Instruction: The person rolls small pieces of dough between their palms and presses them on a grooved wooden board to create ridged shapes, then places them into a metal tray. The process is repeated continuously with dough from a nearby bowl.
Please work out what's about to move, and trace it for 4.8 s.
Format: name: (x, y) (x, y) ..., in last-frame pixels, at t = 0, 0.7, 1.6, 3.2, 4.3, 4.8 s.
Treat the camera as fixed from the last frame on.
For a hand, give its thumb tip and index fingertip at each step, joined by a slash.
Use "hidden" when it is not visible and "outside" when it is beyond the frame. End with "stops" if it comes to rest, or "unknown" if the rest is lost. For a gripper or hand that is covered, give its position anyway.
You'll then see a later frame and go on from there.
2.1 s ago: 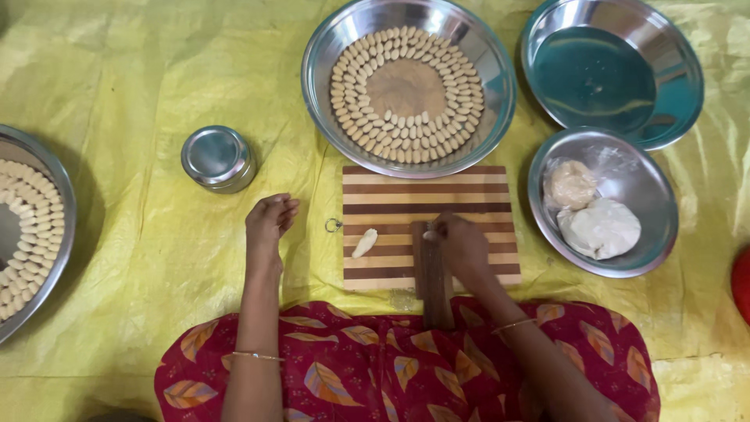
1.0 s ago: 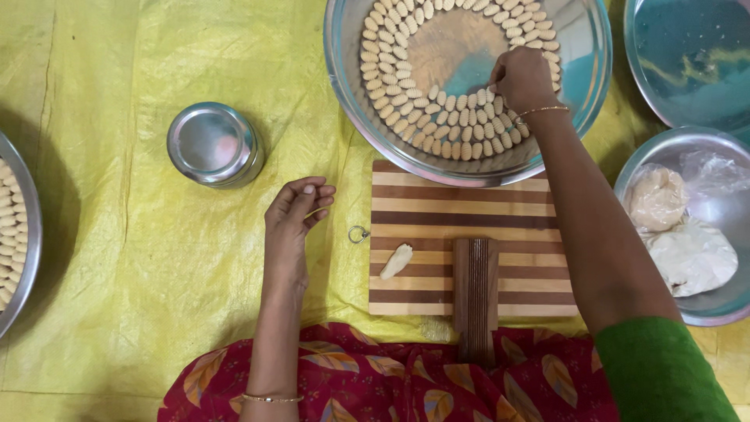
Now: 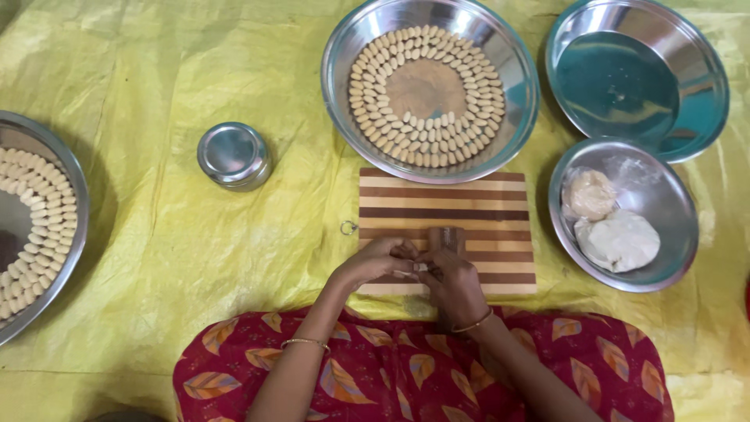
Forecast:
elongated strip of pale dough: (407, 272) (416, 268) (410, 267) (367, 220) stops
left hand: (417, 269)/(418, 261) (419, 266)/(419, 259) (412, 262)/(411, 257) (406, 379)/(433, 281) (446, 357)/(481, 257) (419, 358)/(466, 255)
right hand: (418, 275)/(422, 262) (424, 279)/(427, 258) (430, 259)/(428, 253) outside/(492, 378) outside/(492, 311) outside/(495, 294)

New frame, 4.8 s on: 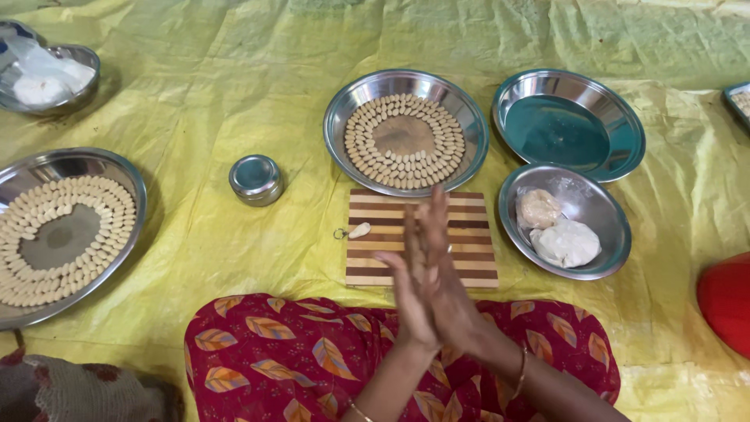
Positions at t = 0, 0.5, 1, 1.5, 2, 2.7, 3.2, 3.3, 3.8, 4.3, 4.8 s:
small dough piece: hidden (431, 281) (427, 265) (425, 257) (422, 253) (424, 243) (422, 240) (422, 236) (445, 144) (443, 153) (435, 148)
left hand: (374, 252)/(409, 198) (379, 234)/(440, 200) (393, 286)/(401, 289) (423, 302)/(420, 317) (420, 300)/(420, 312) (423, 309)/(421, 318) (385, 250)/(386, 259) (355, 224)/(363, 232) (324, 204)/(333, 206) stops
right hand: (430, 283)/(425, 219) (463, 238)/(450, 185) (434, 289)/(429, 279) (423, 269)/(425, 260) (427, 254)/(432, 246) (430, 228)/(434, 228) (422, 247)/(428, 242) (422, 244)/(427, 239) (459, 161)/(453, 154) (453, 162)/(449, 159) (447, 158)/(443, 157)

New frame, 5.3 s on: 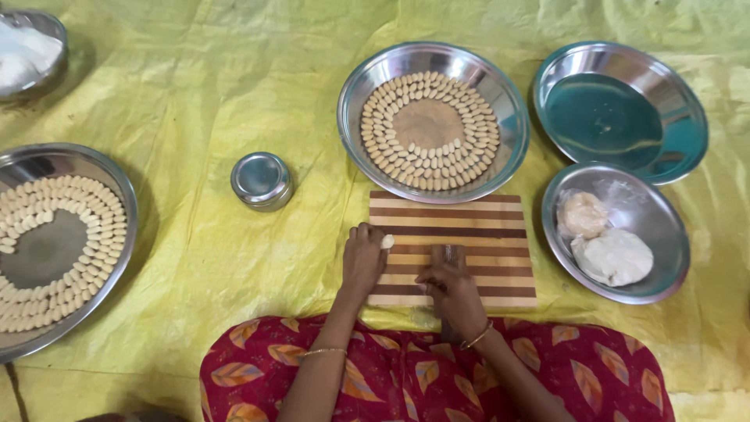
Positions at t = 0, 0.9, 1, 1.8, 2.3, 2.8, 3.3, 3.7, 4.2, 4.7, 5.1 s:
elongated strip of pale dough: (386, 243) (411, 293) (410, 294) (398, 283) (382, 255) stops
left hand: (391, 252)/(385, 237) (414, 289)/(415, 285) (413, 290)/(413, 286) (410, 285)/(412, 281) (386, 259)/(383, 244) (403, 267)/(406, 241) (406, 331)/(436, 282) (418, 354)/(430, 274) (437, 367)/(437, 265) (416, 337)/(436, 246) (395, 316)/(433, 238)
right hand: (422, 286)/(422, 277) (420, 287)/(419, 285) (421, 287)/(420, 285) (423, 282)/(420, 282) (453, 265)/(450, 255) (410, 294)/(405, 287) (474, 355)/(459, 269) (533, 386)/(498, 281) (514, 375)/(489, 285) (531, 385)/(481, 296) (490, 394)/(448, 290)

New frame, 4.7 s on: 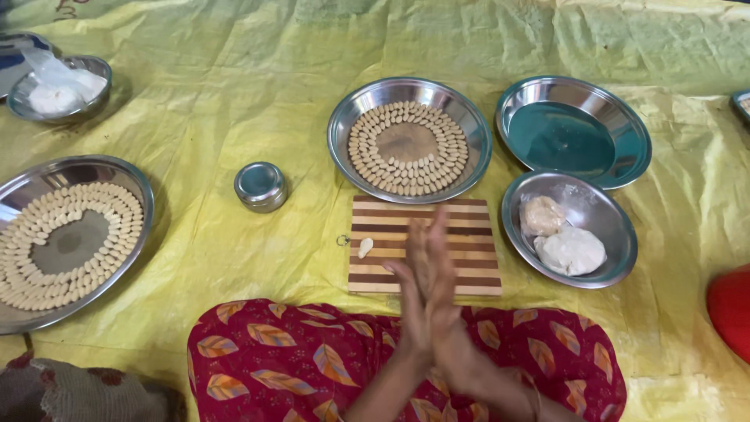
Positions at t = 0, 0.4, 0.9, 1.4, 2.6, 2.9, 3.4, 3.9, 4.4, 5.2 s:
elongated strip of pale dough: (366, 247) (366, 247) (366, 247) (366, 247) (366, 247) (366, 247) (366, 247) (366, 247) (366, 247) (382, 251)
small dough piece: hidden hidden (402, 284) (435, 270) (416, 245) (415, 246) (419, 218) (446, 149) (448, 153) (437, 151)
left hand: (372, 265)/(398, 213) (361, 261)/(399, 212) (351, 246)/(408, 216) (416, 317)/(414, 323) (417, 324)/(416, 328) (410, 310)/(405, 324) (330, 225)/(338, 227) (335, 219)/(343, 221) (334, 220)/(343, 222) (383, 263)/(378, 244)
right hand: (456, 295)/(424, 237) (427, 307)/(405, 243) (414, 278)/(404, 240) (430, 281)/(428, 274) (420, 245)/(429, 243) (417, 263)/(428, 256) (433, 230)/(429, 229) (457, 162)/(455, 157) (457, 166)/(459, 161) (441, 297)/(440, 289)

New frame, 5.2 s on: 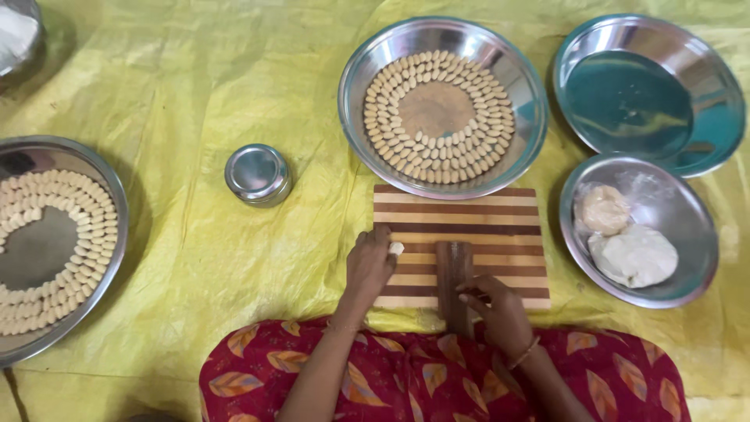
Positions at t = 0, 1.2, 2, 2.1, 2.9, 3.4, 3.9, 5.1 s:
elongated strip of pale dough: (395, 249) (408, 292) (410, 288) (409, 287) (400, 277) (394, 249) (392, 257) (392, 257)
small dough piece: hidden hidden (427, 290) (427, 289) (433, 275) (436, 266) hidden hidden
left hand: (394, 255)/(388, 233) (421, 292)/(417, 272) (418, 290)/(416, 277) (419, 290)/(416, 277) (412, 279)/(408, 260) (404, 261)/(401, 241) (451, 278)/(447, 233) (578, 220)/(530, 160)
right hand: (462, 294)/(460, 285) (418, 305)/(417, 288) (429, 287)/(428, 287) (435, 284)/(427, 285) (464, 249)/(461, 249) (444, 269)/(440, 265) (471, 250)/(459, 205) (628, 275)/(573, 206)

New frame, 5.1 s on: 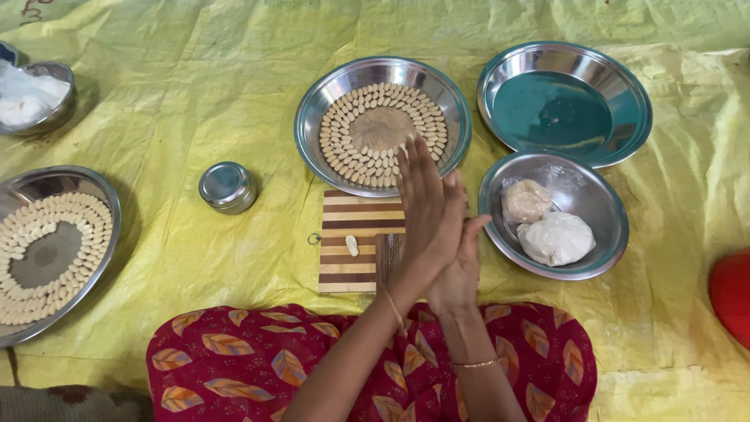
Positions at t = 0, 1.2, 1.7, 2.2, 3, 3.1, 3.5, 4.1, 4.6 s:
small dough piece: hidden hidden (422, 249) (408, 242) (402, 261) (402, 264) (407, 268) (407, 258) (403, 260)
left hand: (463, 184)/(428, 144) (480, 188)/(437, 140) (394, 201)/(442, 185) (371, 267)/(380, 270) (387, 299)/(391, 314) (389, 299)/(392, 316) (395, 307)/(395, 327) (395, 312)/(389, 333) (400, 326)/(395, 342)
right hand: (493, 218)/(463, 176) (532, 232)/(500, 180) (498, 213)/(470, 176) (410, 245)/(405, 237) (401, 267)/(403, 258) (399, 269)/(402, 259) (407, 276)/(417, 255) (413, 247)/(419, 238) (401, 263)/(414, 255)

